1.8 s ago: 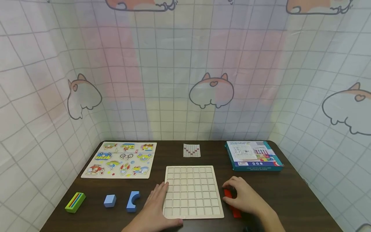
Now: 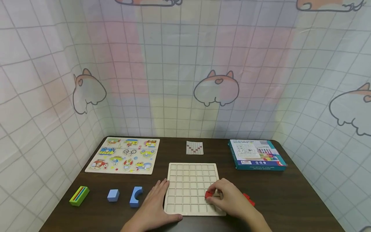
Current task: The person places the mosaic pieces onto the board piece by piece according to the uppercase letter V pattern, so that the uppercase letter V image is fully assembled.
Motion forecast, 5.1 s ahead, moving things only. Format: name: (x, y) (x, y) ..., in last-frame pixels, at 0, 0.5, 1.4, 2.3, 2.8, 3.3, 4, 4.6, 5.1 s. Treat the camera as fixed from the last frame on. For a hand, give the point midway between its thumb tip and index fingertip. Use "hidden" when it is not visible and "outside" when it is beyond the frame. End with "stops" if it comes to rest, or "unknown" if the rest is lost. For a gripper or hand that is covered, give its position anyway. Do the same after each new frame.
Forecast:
red square mosaic tile: (209, 195) (200, 198) (194, 199) stops
right hand: (206, 193) (197, 196) (192, 196) (214, 185) (229, 183) (234, 187) (229, 194) stops

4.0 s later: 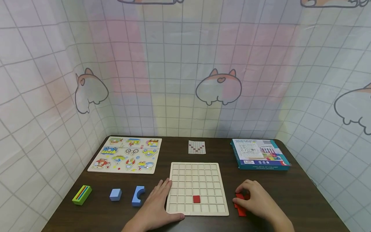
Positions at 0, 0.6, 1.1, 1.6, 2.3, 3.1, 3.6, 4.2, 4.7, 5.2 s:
red square mosaic tile: (239, 196) (240, 196) (238, 193) (226, 192) (210, 188) (191, 190) stops
right hand: (232, 194) (235, 194) (232, 192) (223, 189) (206, 186) (189, 188) (186, 188) (187, 188) (197, 188) (208, 190)

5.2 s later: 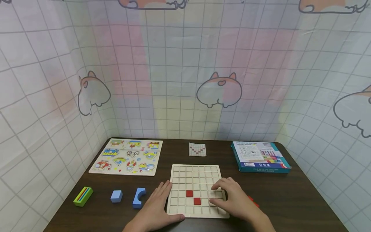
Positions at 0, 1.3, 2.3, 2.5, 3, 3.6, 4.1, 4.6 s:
red square mosaic tile: (241, 207) (241, 207) (242, 206) (238, 204) (229, 201) (214, 193) (202, 187) (189, 186)
right hand: (209, 192) (229, 204) (235, 202) (232, 200) (223, 197) (209, 192) (198, 185) (186, 184)

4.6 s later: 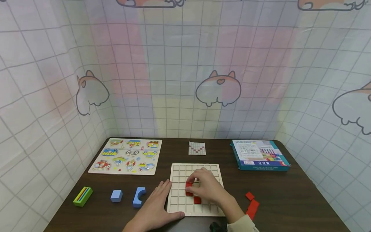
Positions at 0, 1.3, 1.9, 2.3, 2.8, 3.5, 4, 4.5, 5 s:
red square mosaic tile: (250, 196) (250, 196) (250, 196) (250, 196) (250, 196) (250, 196) (250, 196) (250, 196) (242, 192)
right hand: (186, 183) (179, 183) (190, 183) (203, 187) (219, 189) (239, 192) (244, 193) (243, 194) (235, 190)

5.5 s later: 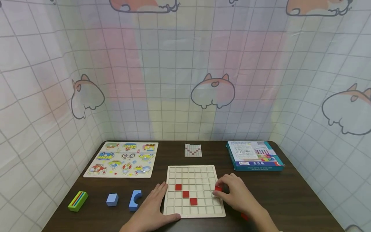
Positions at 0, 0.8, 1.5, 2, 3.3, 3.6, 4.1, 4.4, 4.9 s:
red square mosaic tile: (219, 189) (196, 185) (177, 182) (172, 180) stops
right hand: (212, 187) (191, 185) (174, 180) (170, 179) (186, 171) (195, 177) (214, 192) (224, 200) (235, 212)

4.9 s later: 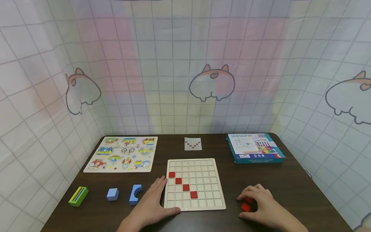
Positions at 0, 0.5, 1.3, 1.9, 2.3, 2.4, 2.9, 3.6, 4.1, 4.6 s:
red square mosaic tile: (246, 208) (248, 210) (237, 200) (223, 195) (211, 191) (208, 190) (202, 187) stops
right hand: (235, 205) (241, 209) (231, 197) (218, 192) (207, 189) (205, 189) (199, 185) (199, 184) (204, 185) (213, 188)

